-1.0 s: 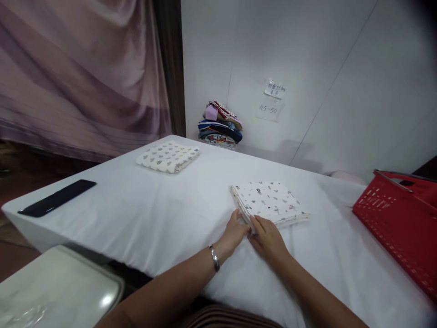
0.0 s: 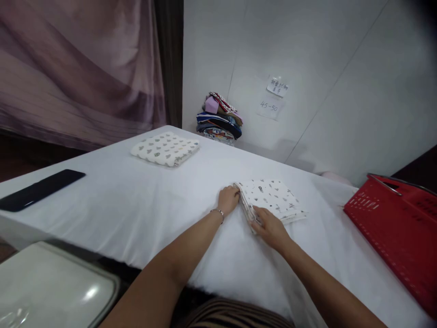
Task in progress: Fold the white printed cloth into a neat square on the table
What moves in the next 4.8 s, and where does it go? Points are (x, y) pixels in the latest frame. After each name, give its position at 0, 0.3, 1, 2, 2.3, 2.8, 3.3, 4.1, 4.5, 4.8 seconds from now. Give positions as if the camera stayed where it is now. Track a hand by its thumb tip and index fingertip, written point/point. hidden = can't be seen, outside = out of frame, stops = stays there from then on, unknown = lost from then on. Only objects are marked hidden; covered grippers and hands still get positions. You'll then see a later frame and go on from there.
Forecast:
left hand: (238, 195)/(240, 194) (239, 199)/(244, 198) (244, 209)/(251, 210) (244, 212)/(245, 215) (246, 214)/(248, 218) (247, 215)/(246, 218) (241, 207)/(246, 206) (239, 201)/(243, 202) (240, 196)/(237, 199) (241, 197)/(237, 200)
right hand: (252, 222)/(252, 208) (255, 211)/(252, 205) (253, 208)/(252, 209) (255, 203)/(258, 210) (255, 206)/(256, 209) (250, 201)/(248, 203) (252, 197)/(248, 200) (244, 197)/(244, 195) (248, 194)/(244, 197) (248, 196)/(244, 197)

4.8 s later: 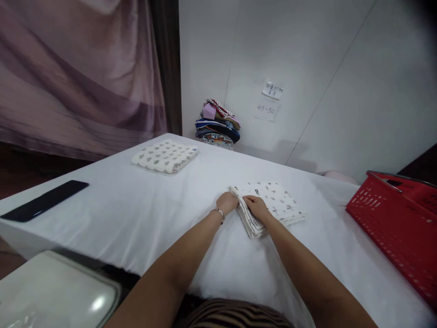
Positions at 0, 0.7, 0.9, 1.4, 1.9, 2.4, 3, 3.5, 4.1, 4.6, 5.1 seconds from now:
left hand: (238, 200)/(235, 203) (233, 199)/(231, 194) (229, 193)/(231, 184) (229, 194)/(238, 188) (248, 205)/(249, 200) (255, 213)/(258, 205) (264, 220)/(264, 210) (263, 231)/(268, 221) (262, 234)/(270, 221) (248, 227)/(252, 222) (254, 215)/(249, 201)
right hand: (245, 199)/(241, 200) (244, 210)/(240, 207) (246, 218)/(241, 214) (245, 235)/(242, 219) (247, 244)/(244, 227) (265, 242)/(257, 232) (294, 198)/(292, 195) (297, 207)/(302, 212) (299, 210)/(304, 215) (304, 234)/(304, 237) (270, 214)/(271, 203)

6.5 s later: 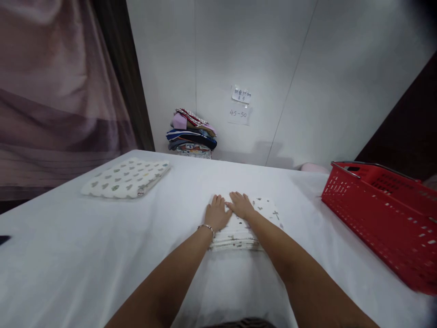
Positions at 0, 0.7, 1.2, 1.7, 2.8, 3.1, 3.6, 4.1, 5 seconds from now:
left hand: (230, 209)/(225, 198) (231, 211)/(226, 200) (217, 231)/(213, 217) (208, 233)/(210, 231) (209, 247)/(204, 253) (209, 244)/(206, 253) (210, 248)/(210, 252) (209, 249)/(206, 253) (215, 240)/(209, 250)
right hand: (227, 202)/(229, 193) (269, 234)/(268, 224) (284, 228)/(286, 224) (276, 227)/(277, 224) (215, 245)/(212, 249) (214, 251)/(211, 246) (216, 244)/(214, 247) (217, 242)/(215, 245) (218, 249)/(211, 244)

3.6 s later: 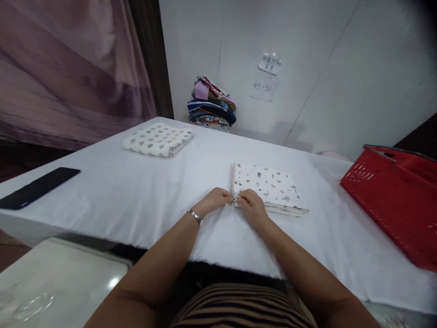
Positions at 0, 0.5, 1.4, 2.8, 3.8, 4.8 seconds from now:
left hand: (233, 200)/(232, 204) (232, 201)/(229, 204) (238, 195)/(232, 203) (238, 197)/(231, 203) (261, 200)/(263, 187) (259, 212)/(256, 188)
right hand: (239, 198)/(236, 200) (240, 196)/(237, 198) (240, 202)/(234, 198) (309, 213)/(304, 206) unknown

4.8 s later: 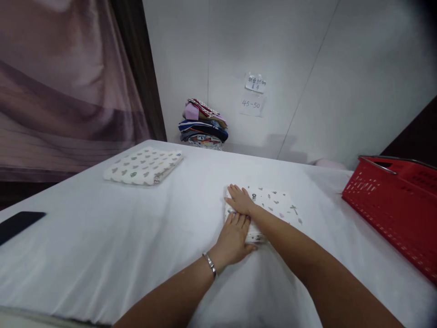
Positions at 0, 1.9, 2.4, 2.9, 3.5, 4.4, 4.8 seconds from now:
white cloth with small mixed prints: (264, 211) (264, 211) (266, 215) (273, 218) stops
left hand: (258, 249)/(253, 218) (252, 209)/(244, 198) (238, 204)/(229, 197) (248, 222)/(234, 207) (232, 205)/(231, 194) (232, 199)/(236, 193) (240, 211)/(238, 217)
right hand: (225, 199)/(227, 188) (283, 212)/(287, 202) (298, 219)/(299, 220) (304, 217)/(307, 217) (264, 235)/(262, 226) (255, 243)/(251, 240) (256, 246)/(252, 239)

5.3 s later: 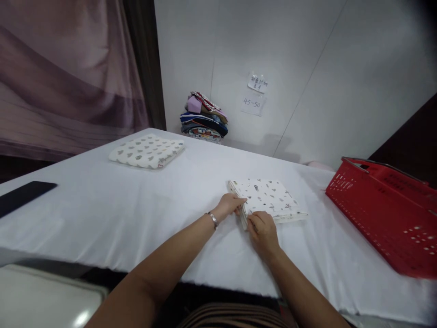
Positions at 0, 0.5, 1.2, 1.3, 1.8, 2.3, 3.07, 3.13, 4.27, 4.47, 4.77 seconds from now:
left hand: (247, 199)/(240, 205) (244, 203)/(240, 208) (244, 198)/(242, 205) (244, 199)/(241, 205) (242, 194)/(240, 201) (240, 190)/(239, 197) (234, 188)/(235, 192) (234, 188)/(234, 189) unknown

